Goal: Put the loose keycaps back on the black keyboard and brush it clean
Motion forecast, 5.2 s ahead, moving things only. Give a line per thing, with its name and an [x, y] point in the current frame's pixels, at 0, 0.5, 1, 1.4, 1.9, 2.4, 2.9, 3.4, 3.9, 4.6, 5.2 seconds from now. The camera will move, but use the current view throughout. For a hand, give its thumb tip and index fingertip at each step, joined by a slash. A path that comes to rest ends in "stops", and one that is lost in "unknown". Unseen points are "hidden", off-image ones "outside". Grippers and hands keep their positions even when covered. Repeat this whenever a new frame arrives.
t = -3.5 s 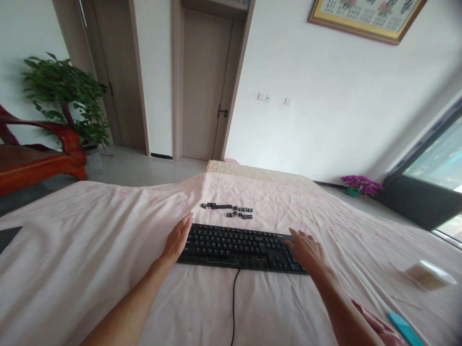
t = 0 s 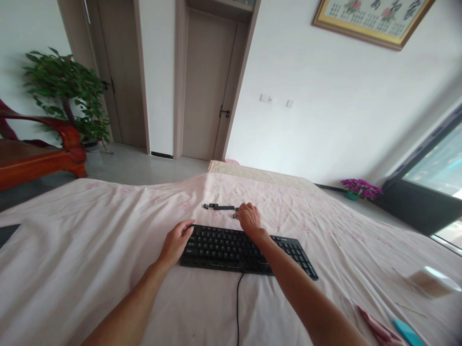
small black keycap: [235, 216] [233, 215] [244, 241] [246, 257] hidden hidden hidden hidden hidden hidden hidden
small black keycap: [238, 215] [238, 215] [238, 215] [238, 215] [238, 215] [238, 215] [238, 215] [238, 215] [239, 214] [247, 232] [253, 258]
right hand: [238, 216]/[236, 217] [235, 214]/[234, 217] [246, 241]/[243, 239] [247, 258]/[245, 257] [244, 260]/[245, 264] [245, 261]/[246, 266] [256, 259]/[244, 259] [249, 218]/[246, 216] [239, 213]/[239, 215] [248, 233]/[246, 231] [252, 261]/[250, 259]

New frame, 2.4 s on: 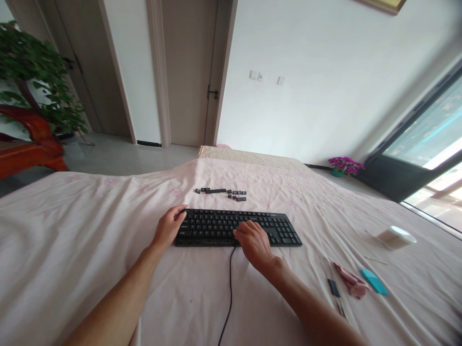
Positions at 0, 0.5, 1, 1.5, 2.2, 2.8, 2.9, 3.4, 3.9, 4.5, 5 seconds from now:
small black keycap: [230, 196] [230, 196] [230, 196] [230, 195] [237, 209] [243, 232] [243, 233] hidden hidden hidden hidden
right hand: [236, 235]/[238, 240] [246, 233]/[235, 234] [240, 198]/[237, 196] [230, 195]/[231, 196] [238, 211]/[236, 209] [243, 235]/[241, 234] [242, 235]/[241, 235] [242, 235]/[243, 240] [250, 240]/[241, 238] [238, 196]/[236, 196] [233, 196]/[232, 198]

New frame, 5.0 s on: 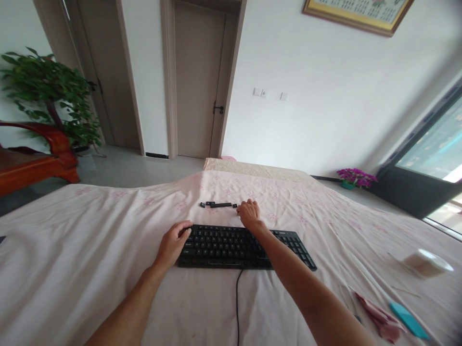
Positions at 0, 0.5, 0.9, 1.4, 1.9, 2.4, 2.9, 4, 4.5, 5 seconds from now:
small black keycap: [239, 212] [254, 241] [255, 254] hidden hidden hidden hidden hidden hidden hidden
wide black keycap: [248, 215] [248, 215] [248, 215] [248, 215] [248, 215] [248, 215] [247, 214] [248, 216] [271, 249] [270, 258]
right hand: [239, 211]/[238, 213] [255, 244]/[252, 239] [256, 256]/[253, 252] [254, 256]/[252, 255] [265, 265]/[251, 256] [261, 219]/[257, 215] [249, 213]/[248, 213] [251, 219]/[249, 218] [271, 255]/[265, 251] [269, 262]/[265, 259]

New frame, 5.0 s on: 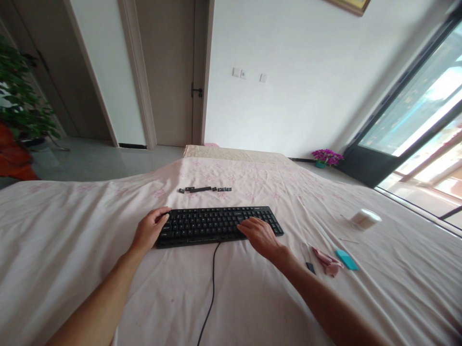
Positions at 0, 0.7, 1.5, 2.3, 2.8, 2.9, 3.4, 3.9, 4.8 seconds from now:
black keyboard: [220, 226] [220, 226] [219, 226] [219, 225] [220, 226] [220, 224] [230, 221] stops
small black keycap: [182, 190] [182, 190] [182, 190] [182, 190] [182, 190] [182, 190] [182, 190] [181, 189] [167, 235]
left hand: [167, 215]/[170, 209] [167, 215]/[170, 209] [167, 216]/[170, 210] [167, 216]/[170, 210] [164, 210]/[168, 202] [167, 209]/[169, 200] [156, 210]/[158, 205] [157, 210]/[161, 206] [157, 213]/[162, 211]
right hand: [242, 233]/[239, 230] [243, 229]/[238, 228] [242, 232]/[238, 230] [246, 232]/[240, 234] [268, 211]/[272, 206] [269, 209]/[273, 204] [222, 197]/[219, 195] [182, 189]/[182, 189] [171, 235]/[162, 237]

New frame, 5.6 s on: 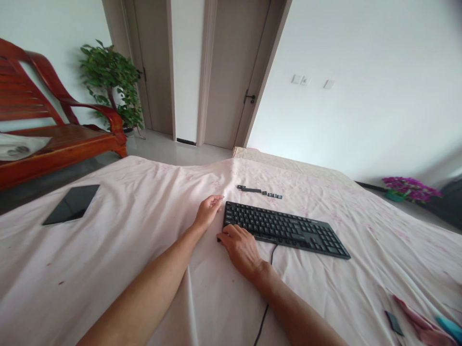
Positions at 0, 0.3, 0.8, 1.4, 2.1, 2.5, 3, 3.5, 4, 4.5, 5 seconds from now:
small black keycap: [219, 238] [237, 219] [253, 214] [249, 214] [244, 216] [234, 223] [229, 226] hidden hidden hidden hidden
left hand: [223, 201]/[225, 199] [236, 202]/[238, 199] [253, 218]/[256, 211] [249, 212]/[246, 210] [246, 213]/[241, 213] [223, 202]/[223, 204] [219, 207]/[220, 206] stops
right hand: [223, 241]/[218, 240] [240, 226]/[237, 220] [258, 218]/[253, 211] [250, 221]/[251, 211] [246, 219]/[244, 214] [237, 225]/[233, 222] [231, 227]/[229, 229] [235, 235]/[229, 234] [235, 228]/[232, 233] [233, 227]/[232, 234] [232, 236]/[227, 237]

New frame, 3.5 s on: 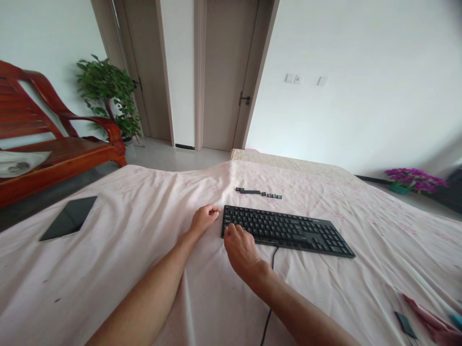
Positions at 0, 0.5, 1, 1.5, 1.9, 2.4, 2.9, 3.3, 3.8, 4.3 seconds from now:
small black keycap: [238, 189] [238, 189] [238, 189] [238, 189] [238, 189] [238, 189] [237, 187] [234, 186] [235, 228] [236, 231]
right hand: [233, 239]/[228, 239] [233, 233]/[230, 238] [231, 231]/[230, 238] [230, 241]/[226, 242] [244, 208]/[239, 206] [242, 187]/[241, 187] [240, 186]/[238, 190] [236, 186]/[234, 187] [237, 231]/[234, 229] [238, 232]/[235, 231]

